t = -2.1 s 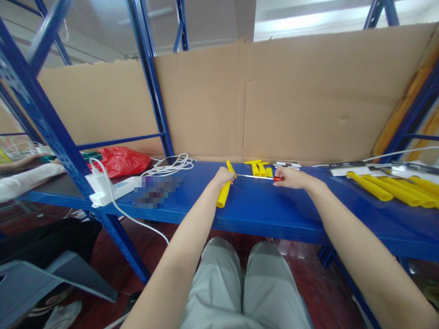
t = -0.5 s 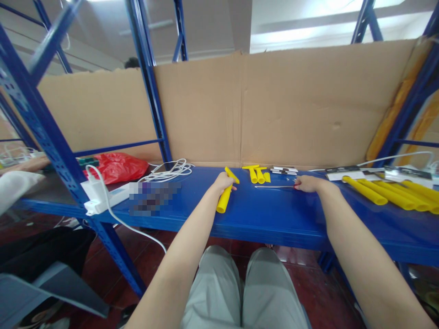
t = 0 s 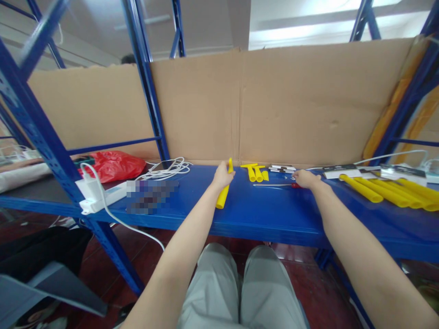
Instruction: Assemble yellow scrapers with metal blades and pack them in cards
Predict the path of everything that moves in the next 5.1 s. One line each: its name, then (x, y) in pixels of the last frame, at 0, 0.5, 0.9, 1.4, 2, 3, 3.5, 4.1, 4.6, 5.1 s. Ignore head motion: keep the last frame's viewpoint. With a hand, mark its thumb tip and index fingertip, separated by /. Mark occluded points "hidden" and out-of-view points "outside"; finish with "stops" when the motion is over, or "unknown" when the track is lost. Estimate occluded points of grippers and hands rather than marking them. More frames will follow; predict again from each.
yellow T-shaped scraper: (225, 188) (235, 183) (236, 185) (238, 183) (238, 184) (238, 183) (238, 183) (243, 181) (249, 171) (235, 184)
left hand: (234, 173)/(231, 167) (244, 179)/(250, 171) (245, 183)/(256, 180) (250, 181)/(259, 183) (250, 180)/(260, 180) (250, 179)/(257, 180) (250, 179)/(257, 182) (250, 181)/(264, 174) (245, 175)/(257, 163) (242, 172)/(240, 155)
right hand: (296, 178)/(289, 179) (290, 180)/(282, 177) (288, 179)/(285, 181) (274, 173)/(273, 176) (259, 177)/(260, 180) (259, 177)/(258, 180) (256, 178)/(258, 171) (262, 175)/(263, 175) (283, 165)/(279, 169) (296, 175)/(297, 178)

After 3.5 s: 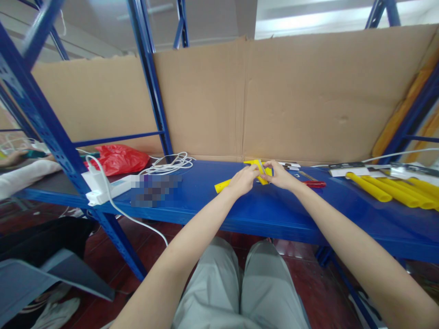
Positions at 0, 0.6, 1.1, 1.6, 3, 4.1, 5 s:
yellow T-shaped scraper: (241, 179) (246, 177) (252, 166) (238, 179) (249, 187) (248, 185) (247, 183)
left hand: (253, 175)/(260, 178) (253, 177)/(267, 170) (248, 171)/(261, 159) (245, 167)/(244, 151) (260, 181)/(260, 168) (259, 179)/(264, 167) (258, 176)/(263, 161)
right hand: (259, 174)/(262, 167) (265, 171)/(266, 171) (287, 161)/(283, 165) (300, 172)/(302, 175) unknown

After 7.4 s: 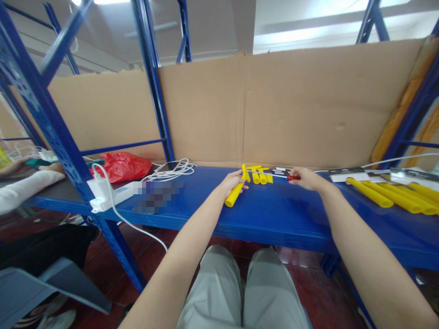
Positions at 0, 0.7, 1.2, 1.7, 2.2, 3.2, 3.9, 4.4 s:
right hand: (289, 181)/(291, 178) (288, 184)/(291, 180) (284, 190)/(288, 187) (281, 190)/(288, 193) (280, 190)/(288, 189) (280, 180)/(285, 180) (278, 179)/(280, 181) (277, 179)/(281, 180)

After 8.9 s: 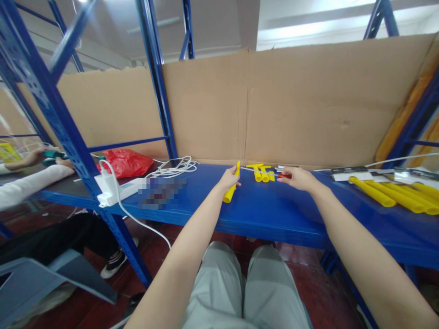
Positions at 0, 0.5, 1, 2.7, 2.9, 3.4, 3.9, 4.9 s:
red-handled screwdriver: (273, 175) (272, 175) (272, 177) hidden (288, 185) stops
left hand: (237, 178)/(241, 168) (238, 178)/(241, 168) (239, 178)/(241, 168) (241, 184)/(238, 172) (239, 179)/(236, 169) (235, 175)/(237, 167) (236, 175)/(241, 169) (219, 170)/(226, 164)

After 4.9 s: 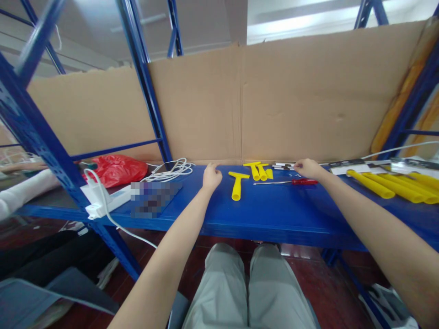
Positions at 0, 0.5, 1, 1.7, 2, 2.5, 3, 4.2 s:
yellow T-shaped scraper: (237, 186) (237, 186) (237, 186) (237, 186) (237, 186) (237, 186) (228, 179) (227, 172)
black and white packaging card: hidden hidden hidden (291, 150) (284, 147) (273, 147) (255, 160) (243, 170)
left hand: (215, 171)/(221, 164) (217, 172)/(223, 165) (220, 175)/(228, 168) (219, 175)/(227, 169) (222, 173)/(228, 170) (243, 181)/(233, 180) (232, 171)/(232, 172) (230, 164)/(233, 164)
right hand: (294, 168)/(290, 170) (295, 167)/(298, 171) (286, 165)/(297, 165) (290, 155)/(304, 148) (287, 153)/(295, 148) (279, 155)/(285, 154) (265, 162)/(268, 162) (253, 170)/(258, 170)

